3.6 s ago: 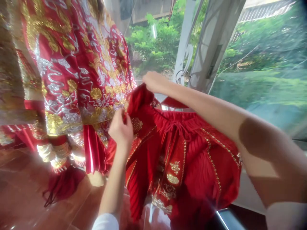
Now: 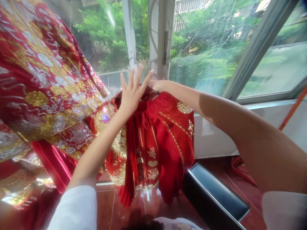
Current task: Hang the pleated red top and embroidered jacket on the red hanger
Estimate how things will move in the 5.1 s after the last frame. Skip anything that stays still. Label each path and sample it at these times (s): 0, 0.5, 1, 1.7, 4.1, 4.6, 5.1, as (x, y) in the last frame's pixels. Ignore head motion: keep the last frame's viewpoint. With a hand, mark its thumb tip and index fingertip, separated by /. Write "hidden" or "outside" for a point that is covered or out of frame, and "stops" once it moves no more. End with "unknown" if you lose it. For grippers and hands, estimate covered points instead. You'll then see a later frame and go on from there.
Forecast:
red jacket with gold embroidery: hidden (110, 133) (115, 137) (115, 139) (112, 124) (116, 128) (118, 126)
red hanger: (146, 91) (129, 92) (138, 91) stops
left hand: (142, 94)/(151, 73) (149, 91)/(153, 77) (124, 104)/(123, 103) (126, 102)/(127, 100) (152, 87)/(153, 83) (151, 78)/(156, 76) (184, 97)/(176, 95)

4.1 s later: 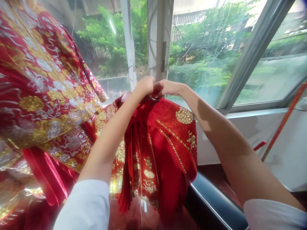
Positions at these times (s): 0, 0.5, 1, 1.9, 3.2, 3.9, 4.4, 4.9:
pleated red top: (158, 150) (158, 150) (160, 154) (143, 161) stops
red jacket with gold embroidery: (109, 131) (114, 135) (116, 132) (127, 139) (152, 142) (154, 139) (146, 135) (150, 134)
left hand: (151, 94)/(152, 91) (150, 85)/(155, 84) (183, 106)/(175, 103) (155, 149)/(154, 153) (109, 108)/(110, 113) (115, 119)/(109, 112) (120, 103)/(111, 111) (116, 100)/(111, 109)
right hand: (154, 98)/(149, 95) (174, 81)/(172, 79) (186, 85)/(178, 83) (161, 133)/(154, 127) (175, 96)/(178, 108) unknown

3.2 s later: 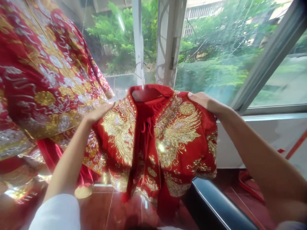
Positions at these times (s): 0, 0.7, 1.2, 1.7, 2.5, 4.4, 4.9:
red jacket with gold embroidery: (156, 141) (158, 137) (151, 133) (154, 132) (148, 133) (150, 122) (149, 124)
left hand: (115, 104)/(116, 110) (121, 115)/(114, 108) (126, 100)/(117, 107) (122, 96)/(116, 105) (141, 142)/(124, 130) (135, 177)/(135, 177) (151, 188)/(147, 184)

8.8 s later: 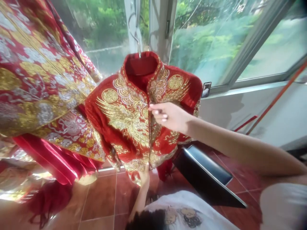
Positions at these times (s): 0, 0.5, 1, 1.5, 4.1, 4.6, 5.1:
pleated red top: (163, 171) (163, 171) (163, 171) (163, 171) (138, 131) (145, 128) (143, 125)
red jacket with gold embroidery: (144, 115) (147, 119) (147, 119) (146, 117) (203, 126) (209, 156) (215, 185)

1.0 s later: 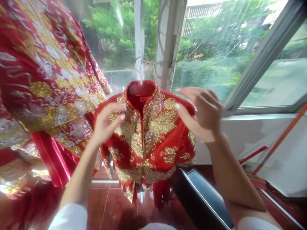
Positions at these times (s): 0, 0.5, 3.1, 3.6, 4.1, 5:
pleated red top: (156, 194) (156, 194) (134, 142) (141, 140) (140, 137) (143, 137)
red jacket with gold embroidery: (145, 134) (144, 131) (197, 147) (203, 180) (210, 217) (196, 204)
left hand: (123, 116)/(126, 110) (118, 100)/(114, 106) (106, 131)/(104, 124) (105, 130)/(102, 123) (104, 128)/(89, 117) unknown
right hand: (176, 106)/(174, 94) (178, 93)/(179, 100) (219, 118)/(218, 125) unknown

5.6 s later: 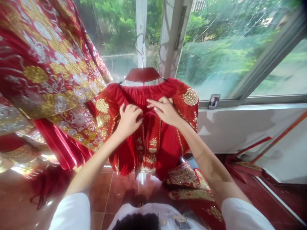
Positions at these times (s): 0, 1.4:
left hand: (141, 118)/(142, 117) (144, 125)/(141, 128)
right hand: (155, 108)/(146, 101) (145, 127)/(143, 131)

